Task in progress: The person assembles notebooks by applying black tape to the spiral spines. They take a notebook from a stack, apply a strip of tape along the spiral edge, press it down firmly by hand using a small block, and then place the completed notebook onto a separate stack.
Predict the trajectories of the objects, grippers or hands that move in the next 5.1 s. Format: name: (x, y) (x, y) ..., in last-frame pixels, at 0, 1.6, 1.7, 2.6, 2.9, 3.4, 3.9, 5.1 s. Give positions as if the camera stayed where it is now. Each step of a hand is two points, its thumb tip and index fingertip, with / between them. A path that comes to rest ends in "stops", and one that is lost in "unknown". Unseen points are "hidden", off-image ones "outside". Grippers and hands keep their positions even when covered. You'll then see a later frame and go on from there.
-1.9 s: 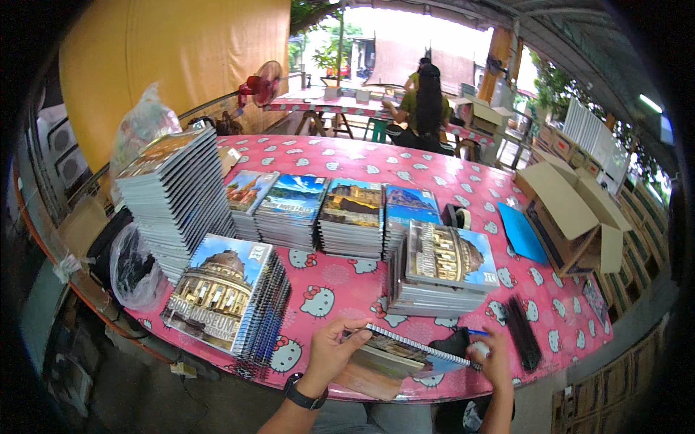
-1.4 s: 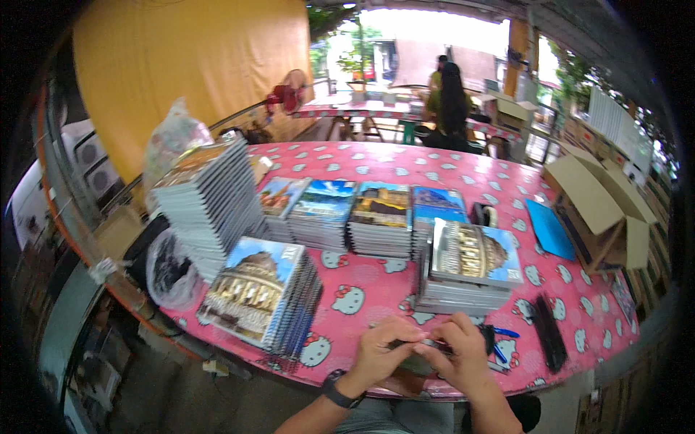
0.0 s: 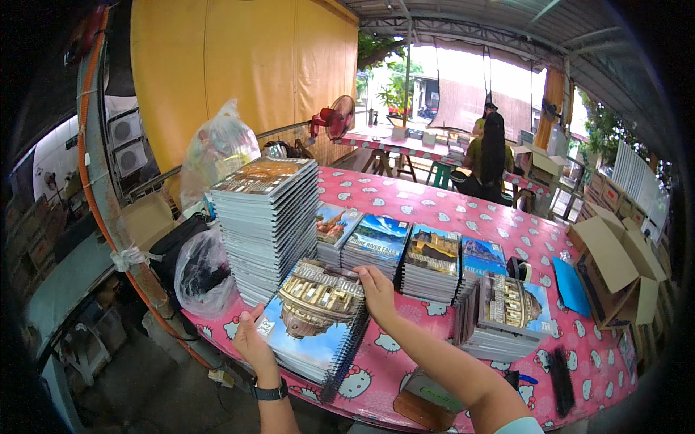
notebook with domed building cover: (515, 305) (458, 371) (455, 370) (438, 377) (444, 380) stops
black spiral coil: hidden hidden hidden hidden hidden (554, 372) (538, 398) (507, 414)
left hand: (243, 313)/(260, 308) (429, 356)/(434, 342) (423, 357)/(427, 343) (408, 343)/(409, 349) (412, 343)/(417, 344) (412, 344)/(404, 323) (491, 408)/(490, 378) (488, 408)/(492, 400)
right hand: (363, 269)/(357, 269) (485, 405)/(489, 397) (484, 405)/(488, 399) (520, 378)/(525, 371) (542, 384)/(550, 380) (551, 379)/(555, 374) (536, 396)/(535, 380) (503, 396)/(514, 376)

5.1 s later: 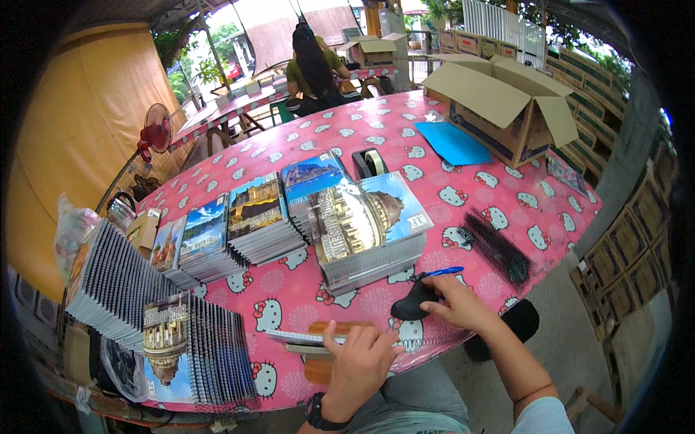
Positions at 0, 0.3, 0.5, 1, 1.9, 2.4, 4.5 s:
notebook with domed building cover: (331, 343) (331, 342) (332, 340) (340, 339) (342, 334) (339, 333) (379, 335)
black rubber pad: (414, 301) (408, 300) (406, 317) (390, 318) (363, 326) (343, 326) hidden
black spiral coil: (429, 343) (422, 348) (424, 342) (423, 332) (390, 339) (391, 337) hidden
left hand: (398, 349)/(395, 338) (398, 347)/(395, 335) (395, 344)/(390, 332) (374, 347)/(358, 323) (351, 343)/(322, 313) (282, 336)/(267, 320) (367, 341)/(359, 328)
right hand: (422, 313)/(423, 282) (406, 324)/(415, 286) (421, 323)/(404, 311) (413, 317)/(397, 315) (389, 316)/(371, 314) (359, 316)/(351, 311) (383, 331)/(378, 316)

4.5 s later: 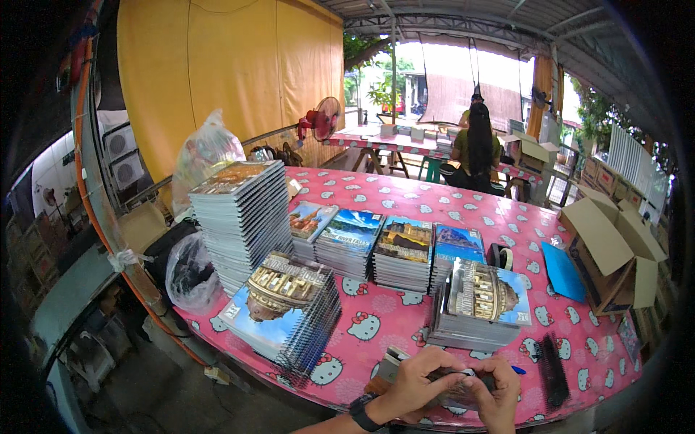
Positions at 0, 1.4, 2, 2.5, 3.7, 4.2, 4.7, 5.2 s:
notebook with domed building cover: (447, 385) (272, 301) (276, 293) stops
notebook with domed building cover: (489, 293) (485, 295) (438, 354) (412, 360) (412, 368) stops
black rubber pad: hidden (485, 376) (485, 376) (485, 376) (485, 376) (485, 376) (484, 376) (474, 366)
black spiral coil: hidden hidden hidden hidden (513, 388) (489, 397) (477, 403) (477, 405)
left hand: (457, 377)/(459, 365) (226, 310)/(225, 298) (397, 346)/(389, 323) (370, 349)/(376, 328) (457, 403)/(455, 368) (456, 396)/(461, 376) (455, 396)/(459, 387) (456, 398)/(459, 387)
right hand: (468, 377)/(473, 364) (521, 300)/(522, 301) (483, 371)/(498, 362) (450, 398)/(456, 390) (507, 380)/(501, 370) (476, 396)/(476, 384) (485, 380)/(499, 360) (475, 379)/(477, 371)

